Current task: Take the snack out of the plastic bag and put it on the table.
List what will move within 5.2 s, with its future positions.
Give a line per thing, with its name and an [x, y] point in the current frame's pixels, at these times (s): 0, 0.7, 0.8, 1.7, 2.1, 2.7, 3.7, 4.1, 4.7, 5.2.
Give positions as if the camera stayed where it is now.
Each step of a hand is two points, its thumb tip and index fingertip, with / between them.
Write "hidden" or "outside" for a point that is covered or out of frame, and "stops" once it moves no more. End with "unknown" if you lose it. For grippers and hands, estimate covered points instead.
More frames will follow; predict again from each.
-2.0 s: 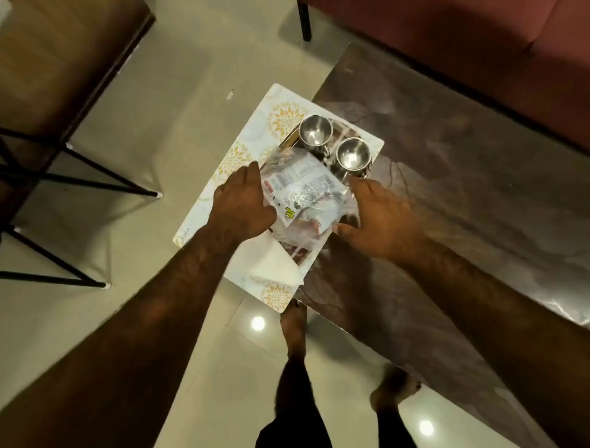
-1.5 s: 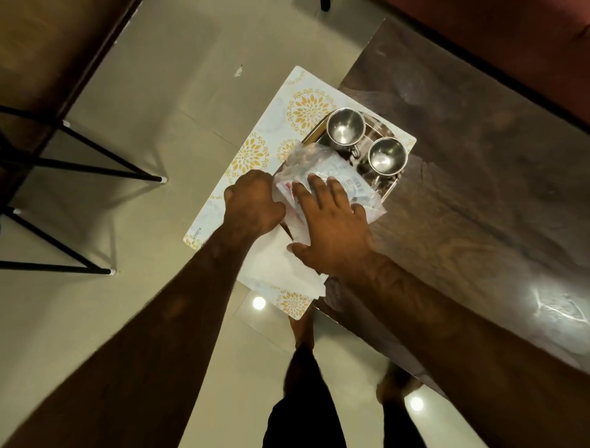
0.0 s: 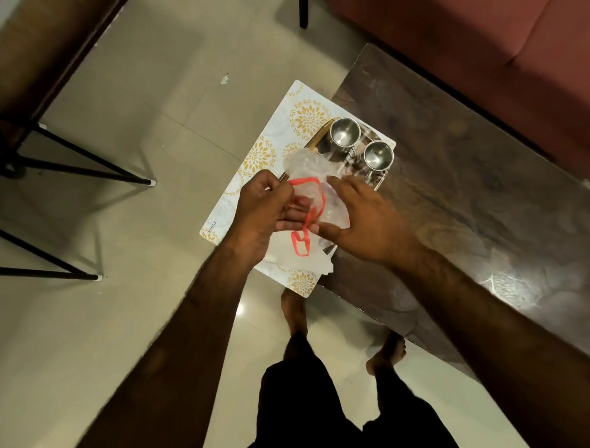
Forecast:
clear plastic bag with red rim: [312, 199] [313, 231] [311, 228] [337, 192] [360, 180] [340, 187] [325, 189] [321, 196] [333, 195] [392, 174]
pink Tedhe Medhe snack packet: hidden hidden hidden [323, 197] [317, 191] [314, 187] [483, 199] [407, 216] [434, 201] [434, 201]
left hand: [290, 192]/[287, 193] [300, 208]/[282, 192] [306, 210]/[286, 188] [288, 209]/[297, 167] [301, 209]/[306, 158] [290, 205]/[291, 152] [285, 193]/[292, 134] [280, 192]/[294, 136] [297, 204]/[307, 144] [337, 210]/[342, 137]
right hand: [313, 225]/[330, 176] [337, 209]/[354, 184] [307, 233]/[337, 191] [381, 177]/[359, 161] [316, 196]/[334, 177] [322, 198]/[334, 166] [460, 199]/[452, 188] [394, 210]/[393, 208] [428, 203]/[431, 190] [346, 226]/[345, 214]

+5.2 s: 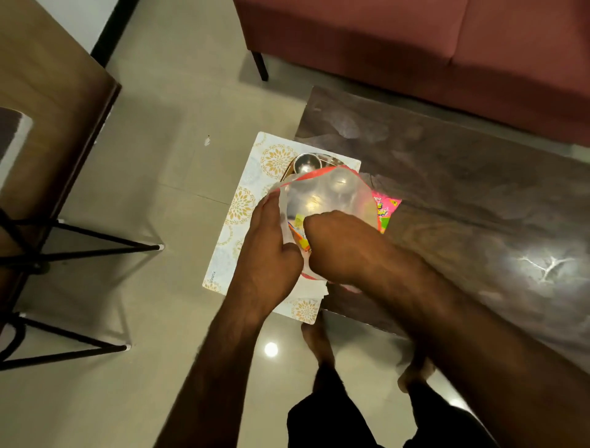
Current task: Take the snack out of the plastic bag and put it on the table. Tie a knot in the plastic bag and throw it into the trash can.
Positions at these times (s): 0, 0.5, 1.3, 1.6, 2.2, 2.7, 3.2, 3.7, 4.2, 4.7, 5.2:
clear plastic bag with red rim: [330, 203] [319, 228] [307, 232] [294, 235] [296, 234] [301, 228] [307, 242] [336, 281] [424, 321] [478, 330] [519, 286]
orange Kurkure snack packet: [300, 233] [294, 228] [423, 200] [403, 249] [360, 274] stops
left hand: [290, 244]/[283, 183] [280, 254]/[272, 193] [272, 256]/[272, 180] [249, 257]/[249, 196] [262, 256]/[254, 195] [305, 236]/[280, 199] [266, 252]/[236, 203] [310, 252]/[321, 266] [423, 301]/[374, 224] [434, 249]/[418, 237] [501, 268]/[511, 207]
right hand: [307, 254]/[308, 243] [299, 247]/[304, 231] [430, 231]/[413, 204] [407, 267]/[403, 255] [373, 274]/[376, 267] [302, 277]/[310, 213] [337, 299]/[377, 200] [360, 339]/[423, 179] [444, 294]/[446, 263] [523, 384]/[530, 250] [498, 296]/[534, 287]

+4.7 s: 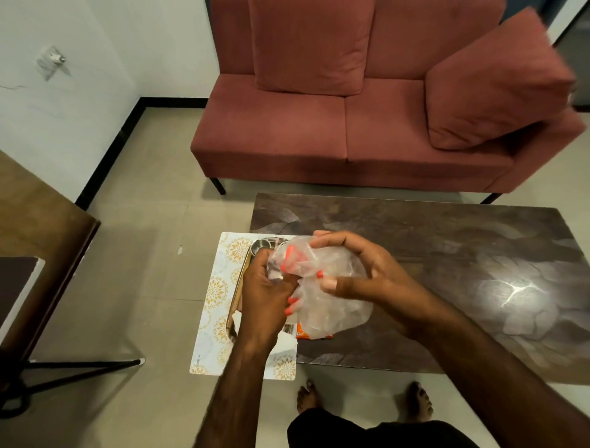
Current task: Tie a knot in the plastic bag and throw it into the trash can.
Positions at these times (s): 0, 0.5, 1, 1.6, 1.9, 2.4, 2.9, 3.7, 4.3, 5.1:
clear plastic bag with red rim: [321, 291] [335, 273] [336, 265] [379, 266] [420, 264] [490, 270] [536, 282] outside outside [559, 307]
left hand: [303, 264]/[295, 261] [317, 261]/[323, 237] [323, 258]/[323, 255] [432, 250]/[421, 248] [545, 255]/[510, 246] outside outside outside outside outside
right hand: [323, 297]/[314, 249] [341, 280]/[342, 267] [337, 272]/[356, 206] [426, 259]/[417, 241] [513, 269]/[509, 241] outside outside outside outside outside

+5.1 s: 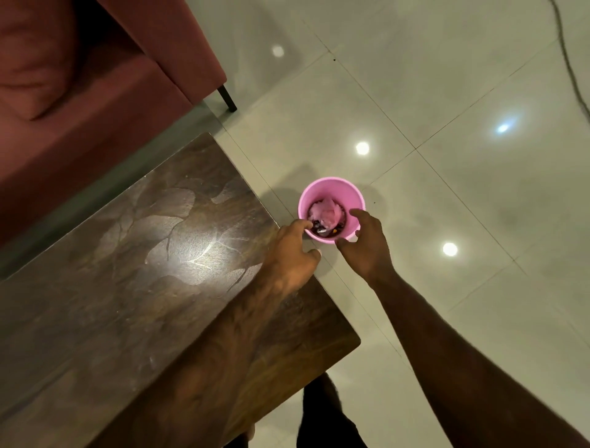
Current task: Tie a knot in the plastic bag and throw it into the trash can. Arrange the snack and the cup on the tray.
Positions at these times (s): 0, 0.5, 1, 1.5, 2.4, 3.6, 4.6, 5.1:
left hand: [317, 249]/[312, 221] [190, 320]/[178, 285] outside outside outside outside outside outside
right hand: [338, 240]/[350, 210] [223, 322]/[220, 282] outside outside outside outside outside outside

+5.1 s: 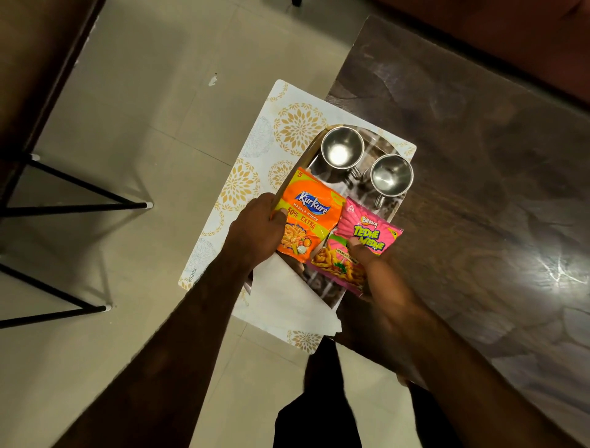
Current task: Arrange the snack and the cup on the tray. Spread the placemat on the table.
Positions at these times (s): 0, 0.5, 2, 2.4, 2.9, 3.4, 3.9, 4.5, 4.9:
pink Tedhe Medhe snack packet: [358, 247] [359, 244] [362, 245] [363, 245] [370, 232] stops
white placemat with gold pattern: [267, 185] [268, 183] [258, 182] [234, 160] [247, 93] [375, 191] [528, 260] outside [563, 270]
steel tray: [334, 222] [331, 221] [334, 226] [335, 226] [344, 208] stops
left hand: [282, 205]/[281, 206] [269, 196]/[276, 203] [209, 158]/[208, 143] [158, 117]/[154, 101] outside [295, 18]/[294, 30] [501, 157]/[469, 112] outside outside
right hand: [353, 236]/[353, 235] [349, 238]/[354, 230] [350, 242]/[348, 233] [367, 248]/[368, 238] [492, 10]/outside outside outside outside outside

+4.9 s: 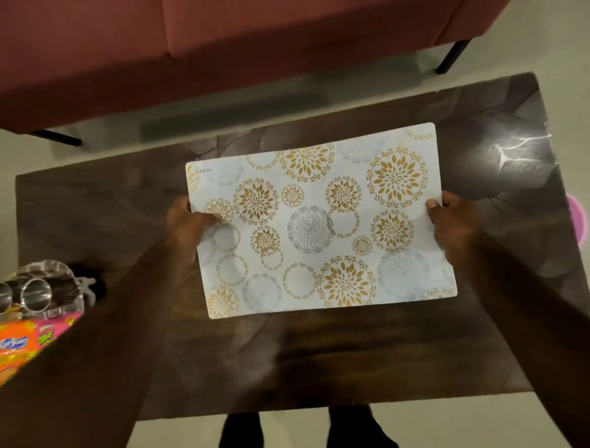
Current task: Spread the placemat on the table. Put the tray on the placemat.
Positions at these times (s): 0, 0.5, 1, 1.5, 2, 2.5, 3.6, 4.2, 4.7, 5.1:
white placemat with gold pattern: [318, 224] [330, 199] [338, 196] [329, 195] stops
steel tray: [41, 314] [41, 314] [41, 314] [41, 314] [41, 314] [49, 345] [139, 339] [153, 321] [139, 325] [129, 329]
left hand: [220, 218]/[210, 206] [234, 201]/[207, 176] [280, 245]/[259, 187] [217, 264]/[203, 229] [37, 364]/[42, 354] outside/[10, 365] [21, 369]/[17, 363] outside [82, 337]/[82, 329] [89, 343]/[84, 337]
right hand: [431, 197]/[424, 194] [416, 172]/[441, 151] [360, 216]/[390, 172] [295, 261]/[299, 228] [113, 370]/[106, 365] [95, 365]/[85, 358] [190, 364]/[184, 356] [200, 339]/[190, 335] [182, 328]/[182, 322] [150, 327]/[167, 321]

